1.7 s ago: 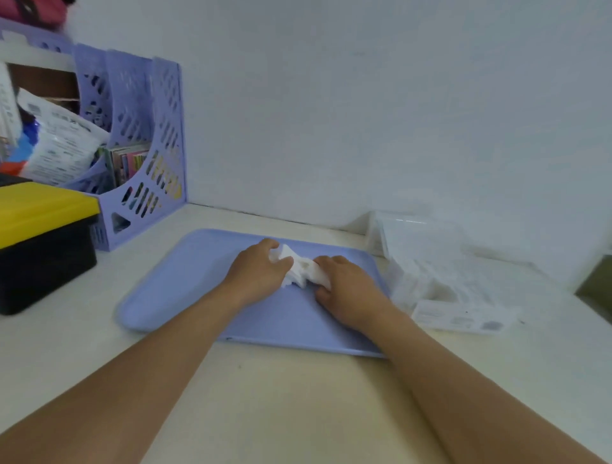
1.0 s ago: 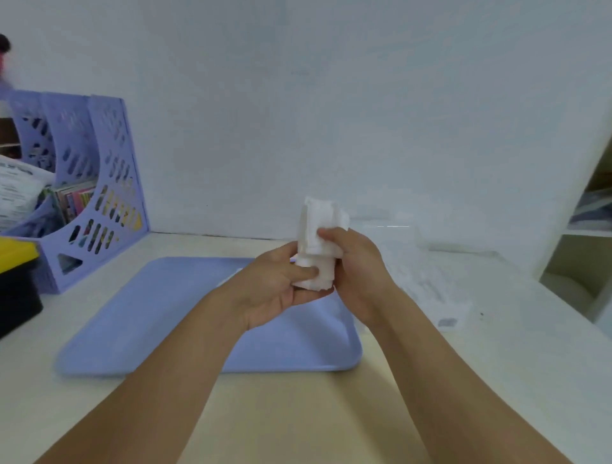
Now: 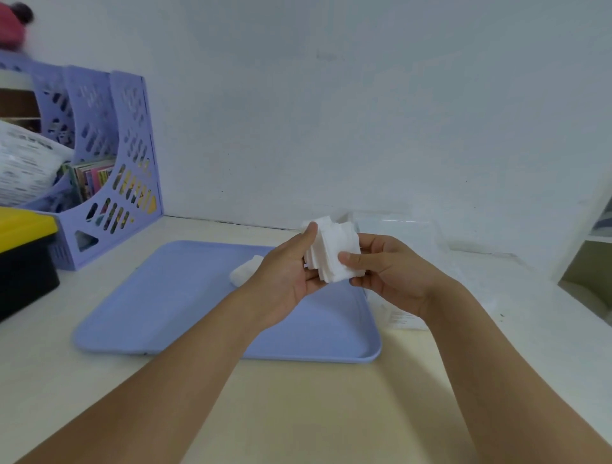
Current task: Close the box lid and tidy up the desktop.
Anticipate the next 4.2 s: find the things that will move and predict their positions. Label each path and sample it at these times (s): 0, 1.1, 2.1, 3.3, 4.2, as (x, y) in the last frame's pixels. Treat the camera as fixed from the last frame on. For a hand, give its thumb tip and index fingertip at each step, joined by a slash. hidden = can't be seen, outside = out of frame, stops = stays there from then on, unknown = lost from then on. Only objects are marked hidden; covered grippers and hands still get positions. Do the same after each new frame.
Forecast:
left hand: (312, 225)/(333, 231) (311, 242)/(330, 243) (344, 266)/(343, 248) (333, 250)/(328, 241) (314, 252)/(324, 236)
right hand: (340, 258)/(327, 245) (336, 252)/(335, 244) (350, 234)/(383, 246) (334, 237)/(335, 238) (316, 252)/(317, 247)

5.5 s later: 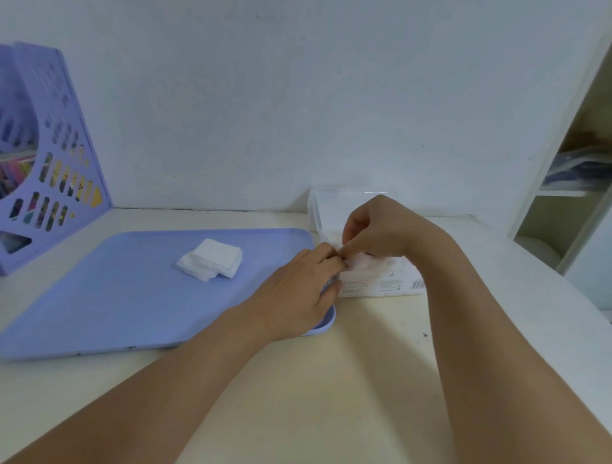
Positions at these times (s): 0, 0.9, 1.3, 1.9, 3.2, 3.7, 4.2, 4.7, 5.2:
stack of white cotton pads: (211, 259) (211, 259) (232, 246) (266, 223) (295, 225) (297, 223) (295, 217) (289, 227) (288, 220)
left hand: (341, 279)/(346, 274) (341, 277)/(336, 268) (256, 224)/(236, 210) (288, 246)/(262, 204) (276, 232)/(283, 216) (273, 224)/(282, 215) (277, 225)/(281, 215) (280, 225)/(294, 220) (276, 212)/(267, 202)
right hand: (344, 259)/(349, 250) (343, 260)/(361, 260) (307, 223)/(295, 226) (268, 232)/(281, 197) (302, 225)/(299, 208) (302, 221)/(299, 205) (298, 212)/(299, 202) (287, 181)/(306, 159) (285, 220)/(290, 202)

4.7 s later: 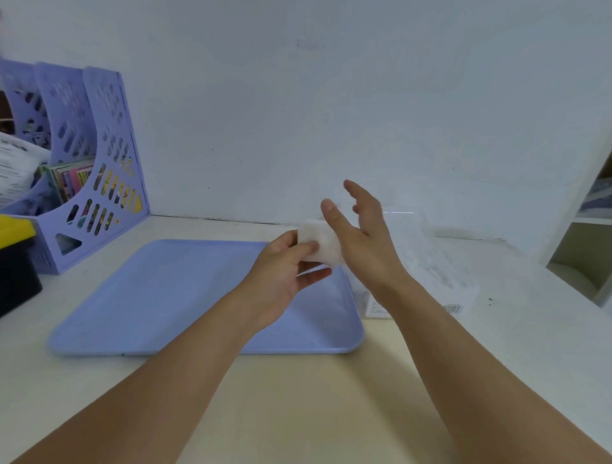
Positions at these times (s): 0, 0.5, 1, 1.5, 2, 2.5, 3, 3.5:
stack of white cotton pads: (318, 243) (319, 236) (402, 228) (386, 273) (364, 262) hidden hidden hidden
clear plastic box with hinged lid: (416, 271) (416, 271) (416, 271) (416, 271) (416, 271) (416, 271) (421, 273) (439, 279)
left hand: (314, 242)/(327, 238) (311, 230)/(302, 219) (361, 278)/(352, 238) (376, 297)/(360, 281) (374, 296)/(360, 283) (371, 297)/(360, 277) (373, 292)/(355, 242) (379, 289)/(382, 258)
right hand: (325, 201)/(342, 180) (320, 237)/(325, 220) (385, 213)/(386, 212) (370, 261)/(375, 257) (363, 282)/(375, 268) (377, 272)/(374, 273) (437, 245)/(426, 253) (418, 259)/(437, 275)

